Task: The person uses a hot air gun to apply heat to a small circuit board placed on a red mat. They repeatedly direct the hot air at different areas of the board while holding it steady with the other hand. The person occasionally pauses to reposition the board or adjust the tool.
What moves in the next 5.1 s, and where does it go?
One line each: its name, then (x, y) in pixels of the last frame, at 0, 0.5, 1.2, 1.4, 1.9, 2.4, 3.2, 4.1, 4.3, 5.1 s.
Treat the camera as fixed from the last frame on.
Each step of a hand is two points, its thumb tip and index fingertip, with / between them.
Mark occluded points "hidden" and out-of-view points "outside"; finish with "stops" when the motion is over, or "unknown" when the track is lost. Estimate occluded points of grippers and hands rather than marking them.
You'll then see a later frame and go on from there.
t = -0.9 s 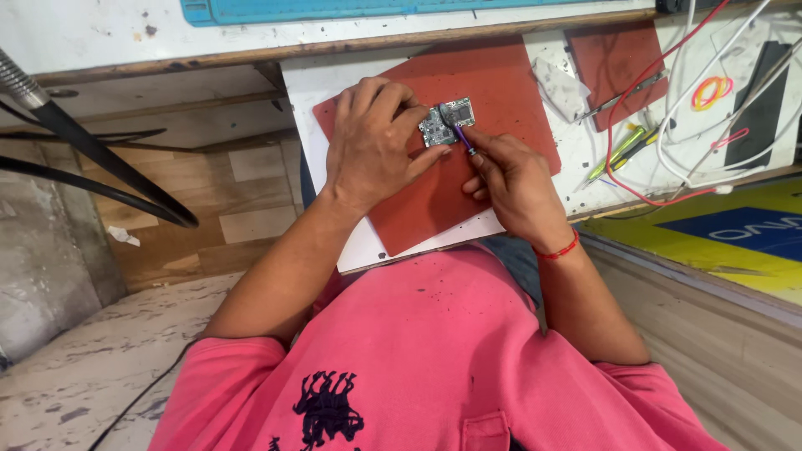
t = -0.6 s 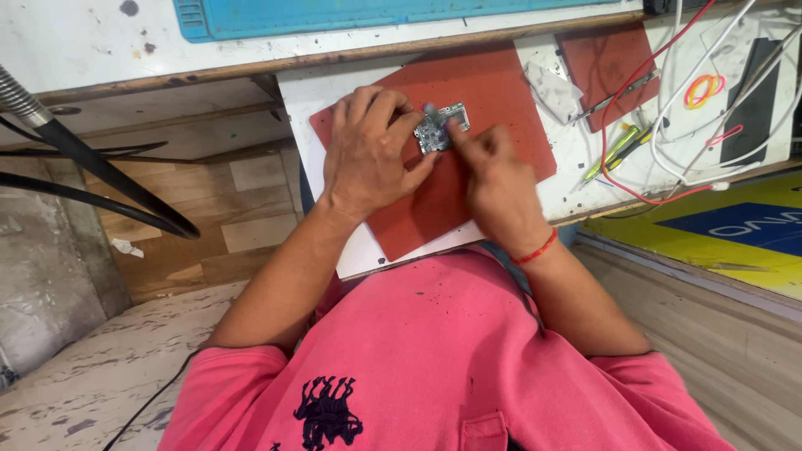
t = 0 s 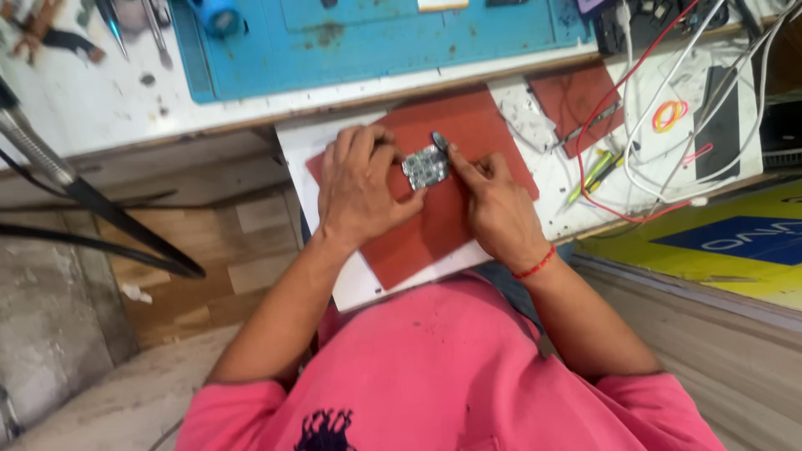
small purple-handled brush: (442, 147) (437, 150) (434, 143) (439, 132) (443, 128) (431, 139) (427, 175) (427, 153) (432, 167) (440, 149)
left hand: (419, 192)/(398, 159) (419, 189)/(395, 159) (414, 183)/(390, 156) (414, 182)/(390, 154) (412, 173)/(386, 144) (414, 180)/(389, 152) (420, 186)/(393, 141) (417, 181)/(403, 140) (419, 182)/(404, 131) (419, 177)/(403, 147)
right hand: (468, 186)/(449, 147) (467, 192)/(442, 153) (466, 189)/(439, 149) (471, 176)/(447, 137) (473, 174)/(447, 140) (466, 184)/(437, 149) (465, 195)/(431, 160) (464, 185)/(435, 148) (460, 199)/(428, 158) (472, 184)/(447, 145)

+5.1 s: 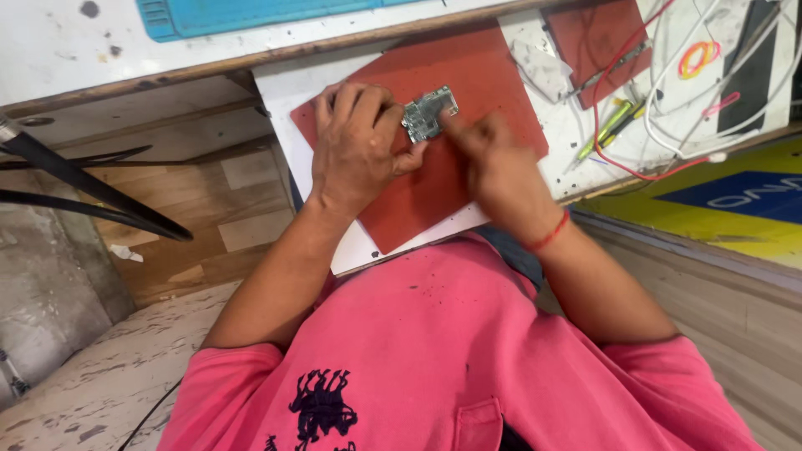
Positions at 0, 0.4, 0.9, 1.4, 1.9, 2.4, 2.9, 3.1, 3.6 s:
small purple-handled brush: (439, 113) (440, 118) (444, 98) (446, 128) (442, 128) (449, 110) (449, 99) (446, 111) (442, 90)

